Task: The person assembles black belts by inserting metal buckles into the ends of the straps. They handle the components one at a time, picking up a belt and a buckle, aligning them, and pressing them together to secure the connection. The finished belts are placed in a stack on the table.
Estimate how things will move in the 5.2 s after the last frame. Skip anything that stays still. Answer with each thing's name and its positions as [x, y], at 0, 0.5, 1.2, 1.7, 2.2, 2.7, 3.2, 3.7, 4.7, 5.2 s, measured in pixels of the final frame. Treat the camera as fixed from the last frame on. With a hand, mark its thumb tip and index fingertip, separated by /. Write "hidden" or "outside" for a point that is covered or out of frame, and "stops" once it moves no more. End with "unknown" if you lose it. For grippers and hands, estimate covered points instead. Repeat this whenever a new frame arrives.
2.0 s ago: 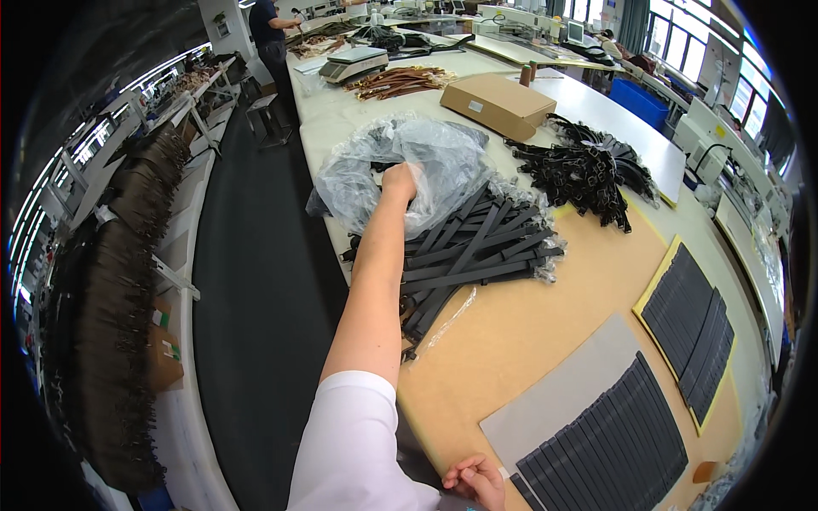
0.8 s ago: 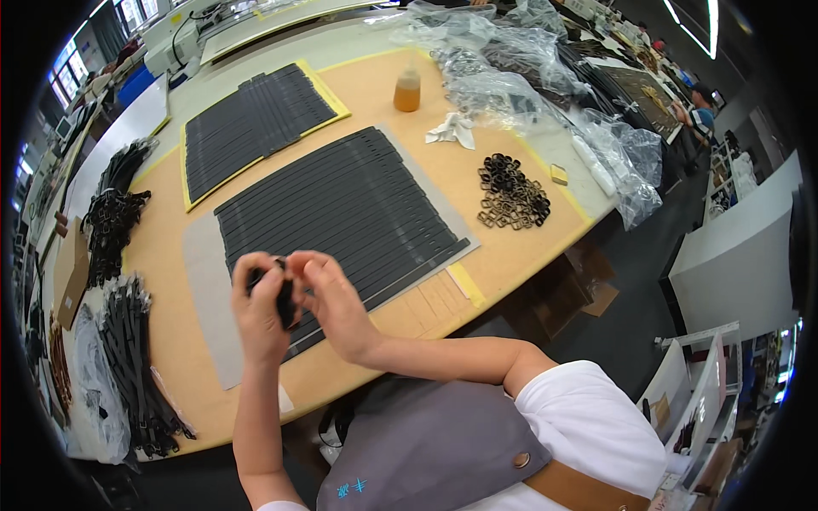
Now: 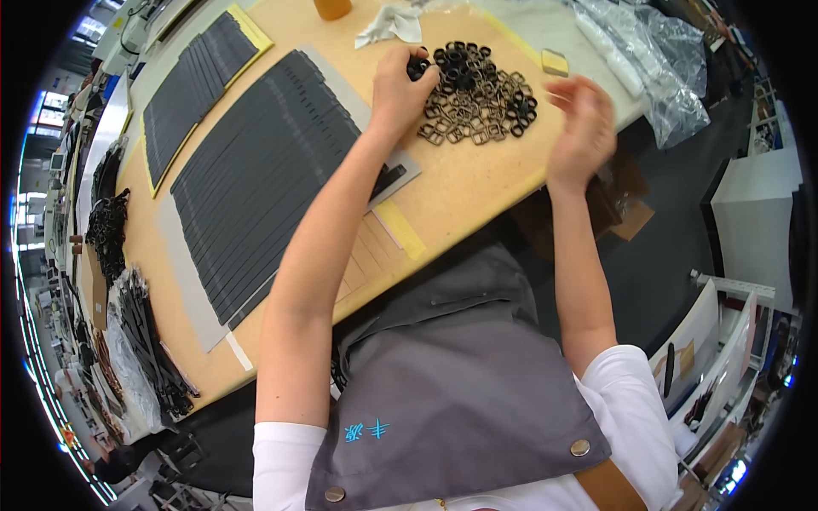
handful of black keeper loops: [418, 66] [394, 78] [400, 84] [400, 84] hidden hidden hidden hidden hidden hidden
left hand: [433, 67]/[421, 56] [415, 71]/[403, 60] [410, 73]/[397, 56] [393, 201]/[395, 181] [400, 253]/[393, 236] [418, 258]/[413, 241] [429, 280]/[424, 270] [426, 278]/[420, 272] [385, 272]/[380, 266] [376, 279]/[378, 266]
right hand: [589, 92]/[572, 78] [488, 216]/[466, 222] [408, 273]/[406, 255] [394, 275]/[390, 257] [419, 280]/[414, 262] [427, 284]/[425, 272] [428, 289]/[434, 278] [434, 293]/[443, 283] [433, 299]/[439, 283] [434, 296]/[437, 275]

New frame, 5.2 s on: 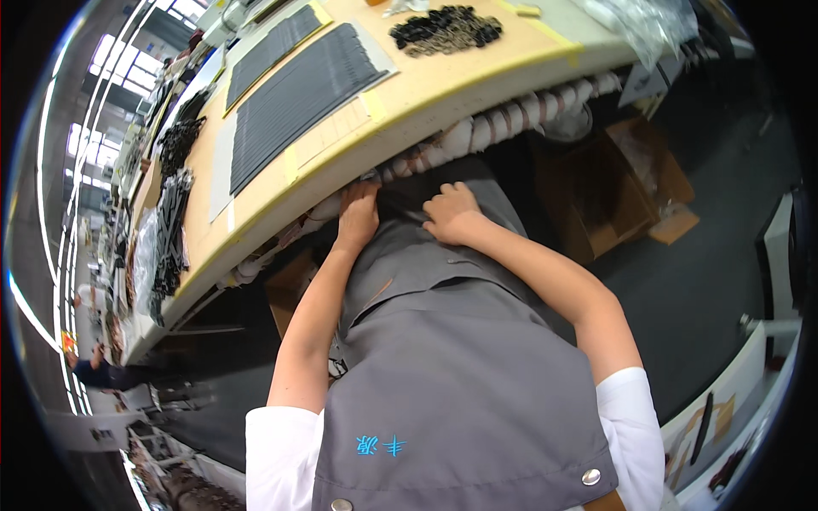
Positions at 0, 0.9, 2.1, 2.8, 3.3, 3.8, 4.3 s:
black keeper loop: hidden hidden [396, 68] [377, 74] [362, 94] [372, 87] [374, 96]
metal buckle: hidden hidden hidden hidden hidden [414, 51] [410, 78]
left hand: [374, 200]/[378, 186] [375, 215]/[380, 211] [356, 116]/[348, 105] [330, 103]/[335, 94] [325, 116]/[333, 100] [353, 109]/[350, 97] [356, 117]/[353, 106]
right hand: [425, 228]/[436, 214] [495, 192]/[506, 202] [397, 62]/[398, 63] [379, 66]/[377, 72] [362, 90]/[365, 91] [416, 46]/[417, 42] [424, 79]/[414, 77]

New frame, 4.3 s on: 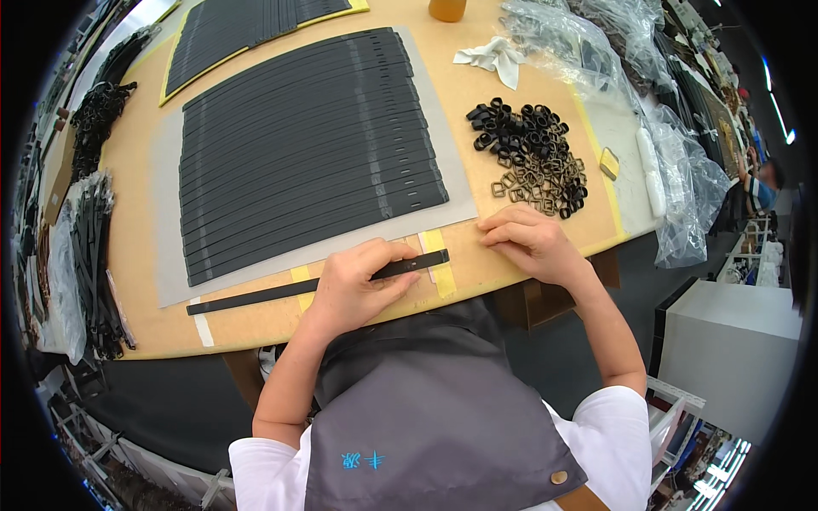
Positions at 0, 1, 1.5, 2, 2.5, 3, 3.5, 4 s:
black belt strap: [320, 284] [310, 290] [308, 296] [303, 305] [295, 311] [311, 285] [310, 298] [296, 310]
black keeper loop: [444, 255] [436, 262] [404, 286] hidden hidden hidden hidden hidden
metal buckle: [483, 230] [485, 251] [450, 283] [415, 290] [417, 274] [419, 259] [426, 278] [423, 286]
left hand: [412, 276]/[410, 255] [402, 279]/[402, 261] [414, 298]/[409, 280] [411, 303]/[408, 284] [415, 306]/[409, 289] [407, 285]/[393, 269] [410, 300]/[403, 282] [402, 306]/[403, 287]
right hand: [499, 243]/[491, 239] [491, 255]/[494, 249] [456, 279]/[452, 278] [424, 291]/[427, 283] [411, 288]/[431, 267] [461, 229]/[455, 232] [433, 274]/[427, 254] [409, 305]/[408, 291]

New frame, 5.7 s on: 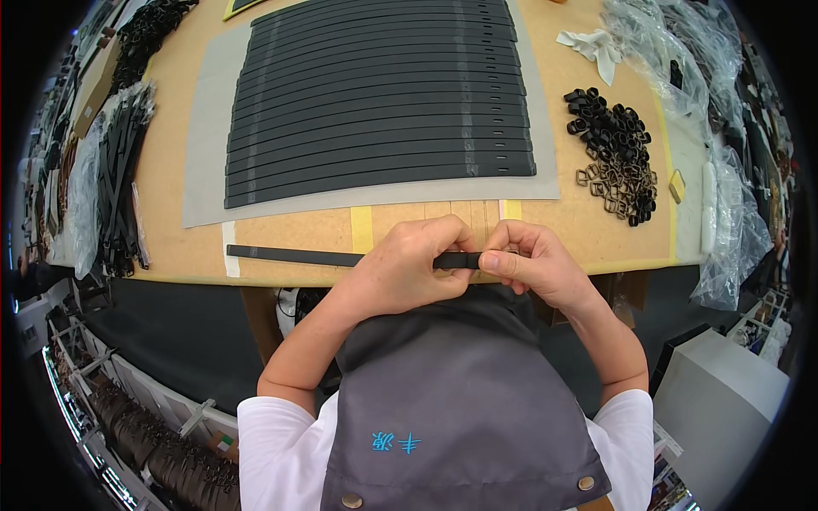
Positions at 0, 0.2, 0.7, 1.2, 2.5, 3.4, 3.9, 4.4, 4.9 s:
metal buckle: hidden hidden hidden [505, 253] hidden hidden [488, 267] [487, 257] [491, 255]
left hand: [463, 272]/[465, 251] [465, 272]/[465, 252] [466, 270]/[464, 255] [458, 276]/[479, 236] [408, 274]/[434, 251] [426, 270]/[441, 253] [433, 276]/[431, 273] [436, 284]/[435, 274] [436, 272]/[438, 267]
right hand: [482, 257]/[490, 264] [482, 257]/[492, 264] [480, 258]/[492, 264] [475, 260]/[491, 264] [470, 295]/[452, 293] [476, 277]/[466, 288] [471, 276]/[462, 278] [472, 265]/[461, 267] [473, 264]/[464, 263]

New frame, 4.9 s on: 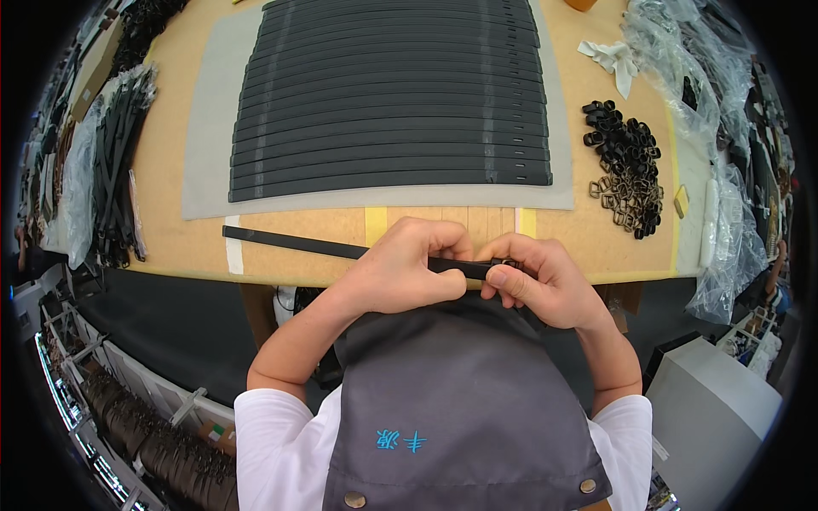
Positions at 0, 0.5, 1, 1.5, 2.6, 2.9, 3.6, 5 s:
black belt strap: [364, 253] [365, 248] [358, 236] stops
black belt strap: [389, 181] [389, 181] [389, 181] [389, 181] [389, 181] [389, 181] [389, 181] [339, 181]
metal buckle: [510, 264] [509, 267] [504, 241] stops
gray sheet with black straps: [383, 97] [383, 97] [383, 97] [383, 97] [383, 97] [390, 77] [343, 64] [350, 59]
left hand: [453, 278]/[454, 273] [452, 260]/[453, 267] [246, 41]/[232, 33] outside/[225, 1] [220, 83]/[229, 80] [225, 75]/[234, 79] [199, 66]/[196, 59] [433, 180]/[431, 174]
right hand: [491, 273]/[480, 270] [487, 272]/[475, 267] [555, 39]/[538, 41] outside [562, 86]/[559, 92] [554, 90]/[553, 100] [589, 65]/[586, 63] [524, 189]/[516, 177]

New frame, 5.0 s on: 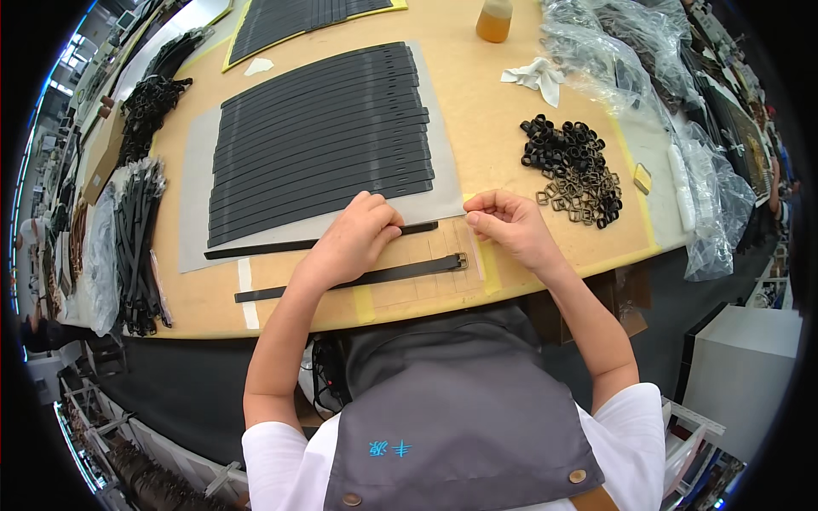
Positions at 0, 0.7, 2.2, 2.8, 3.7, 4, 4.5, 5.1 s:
black belt strap: [322, 243] [337, 251] [339, 258] [348, 255] [336, 264] [331, 268] [334, 273] [340, 266]
black keeper loop: hidden [450, 215] [459, 228] [461, 230] [466, 237] [425, 260] [425, 256] [426, 250]
metal buckle: hidden hidden [530, 220] [553, 257] [477, 246] [458, 257] [444, 259] [442, 247]
left hand: [396, 228]/[394, 224] [412, 233]/[411, 218] [423, 246]/[421, 234] [426, 246]/[424, 233] [425, 259]/[425, 245] [434, 274]/[429, 259] [438, 272]/[429, 255] [427, 262]/[417, 246]
right hand: [471, 217]/[466, 210] [457, 214]/[453, 203] [534, 223]/[530, 213] [558, 253]/[559, 230] [489, 243]/[485, 242] [463, 258]/[461, 257] [447, 262]/[453, 250] [476, 226]/[461, 225]

